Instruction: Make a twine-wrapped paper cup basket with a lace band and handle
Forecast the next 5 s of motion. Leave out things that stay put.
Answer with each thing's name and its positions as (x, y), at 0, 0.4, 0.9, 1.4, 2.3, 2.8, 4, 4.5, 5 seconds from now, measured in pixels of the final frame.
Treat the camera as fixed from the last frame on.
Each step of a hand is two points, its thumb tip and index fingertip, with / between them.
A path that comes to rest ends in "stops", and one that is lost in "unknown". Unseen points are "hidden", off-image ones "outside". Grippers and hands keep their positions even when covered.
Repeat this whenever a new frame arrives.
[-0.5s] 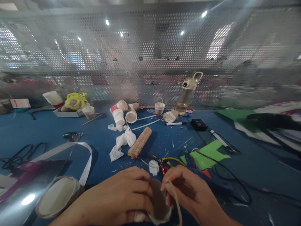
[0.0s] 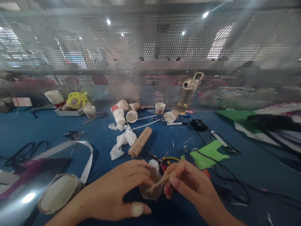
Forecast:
short twine handle piece: (159, 183) (158, 164) (157, 166) (154, 178) (154, 170) (153, 169) (152, 168) (151, 167) (151, 172)
left hand: (150, 212)/(159, 192) (146, 173)/(149, 177) (147, 174)/(148, 174) (150, 184)/(151, 188) (145, 168)/(147, 178) (144, 169)/(142, 179) (144, 168)/(145, 176) (143, 168)/(143, 175) (143, 174)/(142, 184)
right hand: (171, 177)/(176, 182) (168, 175)/(169, 179) (164, 179)/(166, 178) (160, 187)/(165, 185) (162, 173)/(163, 182) (163, 175)/(163, 185) (162, 172)/(162, 183) (160, 171)/(162, 181) (160, 175)/(162, 183)

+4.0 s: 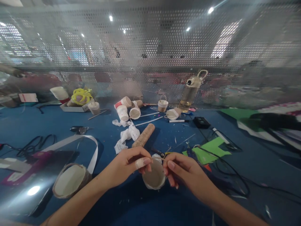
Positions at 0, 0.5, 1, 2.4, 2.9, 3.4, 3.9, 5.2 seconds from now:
short twine handle piece: (158, 158) (157, 158) (156, 162) (155, 164) (155, 166) (156, 166) (156, 166) (164, 165)
left hand: (150, 158)/(151, 165) (148, 158)/(148, 165) (149, 163)/(148, 173) (148, 163)/(147, 174) (146, 166)/(146, 174) (149, 167)/(148, 173) (148, 170)/(150, 174) (151, 188)/(151, 153)
right hand: (167, 162)/(166, 172) (165, 162)/(166, 171) (165, 165)/(166, 173) (164, 167)/(165, 177) (164, 168)/(165, 178) (165, 168)/(164, 177) (167, 167)/(167, 177) (169, 173)/(165, 167)

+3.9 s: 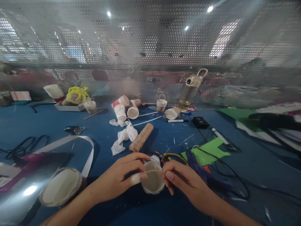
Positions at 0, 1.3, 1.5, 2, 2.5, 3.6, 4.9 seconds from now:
twine-wrapped paper cup with lace band: (153, 178) (151, 174) (150, 172) (150, 171) (152, 176) (152, 182) (152, 182)
short twine handle piece: (154, 171) (162, 170) (165, 163) (159, 149) (163, 154) (156, 175) (160, 179)
left hand: (146, 175)/(147, 179) (148, 194)/(149, 155) (149, 193)/(149, 158) (147, 188)/(148, 156) (148, 197)/(150, 157) (146, 177)/(152, 180) (148, 187)/(148, 192)
right hand: (165, 172)/(165, 182) (167, 178)/(163, 171) (178, 167)/(174, 160) (203, 174)/(199, 167) (166, 175)/(163, 165) (167, 182)/(162, 184) (173, 197)/(168, 199)

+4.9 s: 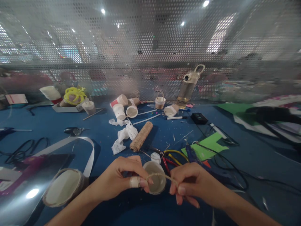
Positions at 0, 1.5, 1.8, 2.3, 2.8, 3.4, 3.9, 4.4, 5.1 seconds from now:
short twine handle piece: (161, 175) (159, 172) (157, 168) (156, 166) (155, 166) (154, 166) (155, 169) (154, 166) (154, 165)
left hand: (149, 183)/(150, 188) (150, 175)/(147, 183) (149, 171)/(147, 178) (148, 168)/(147, 175) (147, 167)/(146, 176) (144, 169)/(149, 170) (146, 172)/(147, 180) (146, 169)/(146, 178) (146, 170)/(146, 174)
right hand: (175, 192)/(170, 194) (175, 179)/(174, 187) (170, 174)/(168, 183) (167, 171)/(166, 179) (166, 172)/(165, 180) (169, 171)/(166, 178) (171, 174)/(166, 179) (169, 172)/(167, 179) (167, 171)/(163, 177)

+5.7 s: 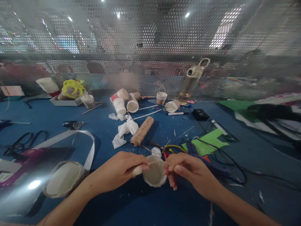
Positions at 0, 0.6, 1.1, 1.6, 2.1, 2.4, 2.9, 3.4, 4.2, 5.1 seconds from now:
left hand: (147, 167)/(149, 172) (147, 167)/(146, 170) (145, 164)/(146, 169) (144, 167)/(145, 171) (151, 187)/(146, 169) (150, 188)/(149, 168) (150, 188)/(146, 172) (151, 189)/(147, 173) (149, 172)/(151, 172) (149, 172)/(148, 173)
right hand: (174, 167)/(170, 171) (172, 171)/(169, 172) (168, 170)/(164, 169) (167, 170)/(163, 171) (168, 171)/(161, 168) (170, 172)/(159, 163) (169, 172)/(157, 164) (169, 169)/(157, 161) (167, 170)/(152, 160) (167, 170)/(153, 161)

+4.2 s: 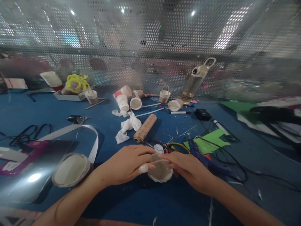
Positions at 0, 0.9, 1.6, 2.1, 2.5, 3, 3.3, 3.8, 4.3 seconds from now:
left hand: (154, 166)/(155, 166) (154, 166)/(152, 167) (156, 177)/(162, 161) (154, 163)/(158, 165) (155, 162)/(161, 161) (153, 160)/(156, 162) (152, 161)/(155, 164) (160, 179)/(157, 166) (156, 182)/(158, 163)
right hand: (171, 165)/(157, 155) (171, 165)/(158, 156) (174, 169)/(160, 156) (174, 167)/(161, 162) (172, 168)/(163, 160) (173, 169)/(165, 161) (174, 167)/(167, 164) (171, 176)/(162, 159) (174, 177)/(164, 159)

